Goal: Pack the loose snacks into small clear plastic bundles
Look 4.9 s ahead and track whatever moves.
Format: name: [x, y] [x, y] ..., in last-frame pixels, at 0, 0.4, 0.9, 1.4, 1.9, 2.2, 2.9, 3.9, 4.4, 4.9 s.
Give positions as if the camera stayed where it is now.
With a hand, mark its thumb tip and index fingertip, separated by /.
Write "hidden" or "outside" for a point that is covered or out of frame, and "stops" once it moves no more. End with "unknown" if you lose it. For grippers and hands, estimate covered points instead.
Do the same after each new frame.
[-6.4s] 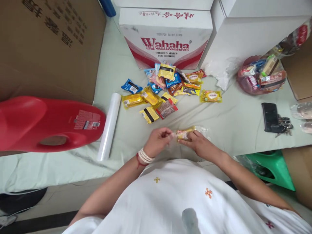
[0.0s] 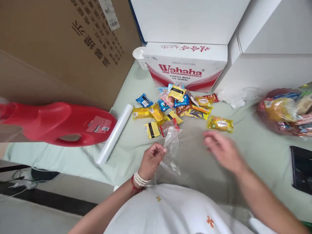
yellow snack packet with white oval label: [220, 124] [220, 124] [220, 124] [220, 124] [220, 124] [220, 124] [226, 125] [183, 159] [176, 154] [185, 155]
clear plastic wrap sheet: [171, 150] [167, 151] [173, 160] [176, 151] [173, 150] [183, 154] [188, 166] [184, 151] [179, 153] [185, 159]
left hand: [166, 148]/[162, 154] [151, 144]/[154, 151] [169, 155]/[170, 152] [168, 145]/[168, 148] [142, 137]/[139, 137] [174, 167]/[180, 164] [165, 166]/[167, 163] [162, 152]/[160, 154] [163, 146]/[164, 140] [181, 159]/[185, 158]
right hand: [195, 143]/[197, 136] [180, 145]/[183, 144] [181, 147]/[178, 145] [187, 142]/[192, 138] [193, 142]/[196, 145] [194, 142]/[196, 145] [225, 132]/[229, 123] [198, 156]/[199, 151] [184, 160]/[174, 156] [190, 163]/[185, 156]

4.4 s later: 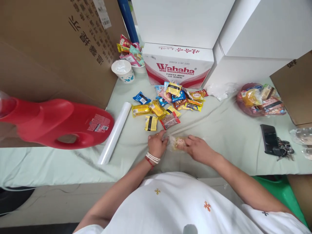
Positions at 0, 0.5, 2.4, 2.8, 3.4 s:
yellow snack packet with white oval label: [179, 143] [187, 142] hidden hidden hidden
clear plastic wrap sheet: [181, 141] [187, 145] hidden hidden hidden
white paper cup: [123, 71] [123, 71] [123, 71] [121, 69] [170, 137]
left hand: [166, 138]/[166, 133] [184, 145]/[188, 144] [128, 97]/[131, 98] [126, 78]/[128, 79] [165, 154]/[172, 150]
right hand: [187, 145]/[178, 144] [193, 146]/[187, 142] unknown

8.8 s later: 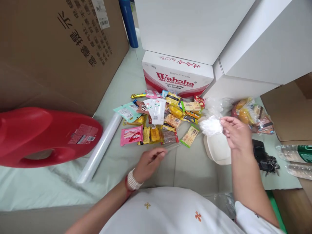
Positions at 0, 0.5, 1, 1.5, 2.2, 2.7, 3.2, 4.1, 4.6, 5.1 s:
clear plastic wrap sheet: hidden [161, 148] [162, 159] [152, 163] [157, 175] [162, 184] [161, 186] [158, 171] [165, 176] [175, 184]
crumpled clear plastic wad: hidden [188, 139] [192, 130] stops
left hand: [166, 155]/[167, 153] [165, 144]/[164, 147] [158, 154]/[156, 155] [152, 158]/[150, 160] [159, 173]/[156, 176] [163, 171]/[159, 181] [163, 164]/[160, 169] [141, 164]/[139, 169] [163, 160]/[155, 157] [157, 167]/[162, 179]
right hand: [220, 121]/[222, 119] [198, 135]/[199, 134] [173, 149]/[174, 152] [164, 163]/[164, 159] [176, 156]/[176, 156] [167, 164]/[170, 167] [169, 166]/[173, 166] [177, 164]/[178, 164] [181, 175]/[180, 175] [197, 175]/[191, 160]

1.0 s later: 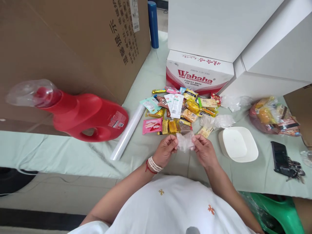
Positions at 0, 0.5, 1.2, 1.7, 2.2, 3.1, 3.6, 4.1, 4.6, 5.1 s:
clear plastic wrap sheet: [185, 142] [176, 145] [179, 156] [182, 164] [182, 165] [178, 153] [184, 158] [193, 164] [179, 165] [183, 164]
left hand: [179, 140]/[175, 143] [173, 143]/[169, 146] [178, 158]/[174, 162] [180, 158]/[176, 166] [182, 150]/[177, 156] [162, 149]/[159, 154] [180, 149]/[172, 146] [176, 153]/[179, 164] [162, 162]/[157, 148] [163, 146]/[163, 154]
right hand: [191, 138]/[191, 141] [182, 149]/[182, 146] [193, 145]/[193, 146] [184, 151]/[186, 156] [187, 152]/[189, 155] [193, 152]/[193, 154] [197, 162]/[195, 163] [212, 164]/[206, 152] [200, 153]/[200, 149] [203, 155]/[201, 157]

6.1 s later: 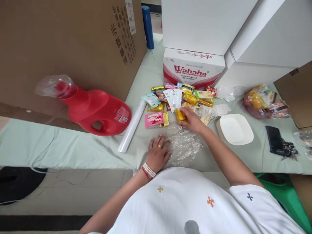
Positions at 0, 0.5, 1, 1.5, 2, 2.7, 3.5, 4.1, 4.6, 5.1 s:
clear plastic wrap sheet: [185, 146] [185, 146] [185, 146] [185, 146] [185, 146] [184, 139] [184, 143] [179, 147] [186, 144] [191, 153]
green-edged cracker packet: [206, 120] [205, 122] [201, 93] [195, 133] [185, 143] [185, 143] [179, 147] [180, 149] [180, 147] [187, 154]
green-edged cracker packet: [204, 95] [204, 95] [201, 95] [195, 135] hidden hidden hidden hidden hidden hidden
golden yellow snack packet: [180, 115] [175, 119] stops
left hand: [170, 151]/[170, 142] [168, 152]/[176, 144] [166, 155]/[169, 142] [167, 157]/[168, 138] [162, 163]/[176, 158] [166, 143]/[161, 138] [162, 148]/[168, 148] [162, 146]/[162, 150] [176, 147]/[173, 151] [182, 147]/[181, 144]
right hand: [180, 122]/[179, 110] [202, 128]/[209, 123] [207, 101]/[206, 91] [200, 137]/[193, 124] [204, 170]/[199, 160] [198, 130]/[197, 128] [186, 147]/[178, 144] [188, 154]/[176, 149] [186, 154]/[178, 152] [198, 150]/[200, 149]

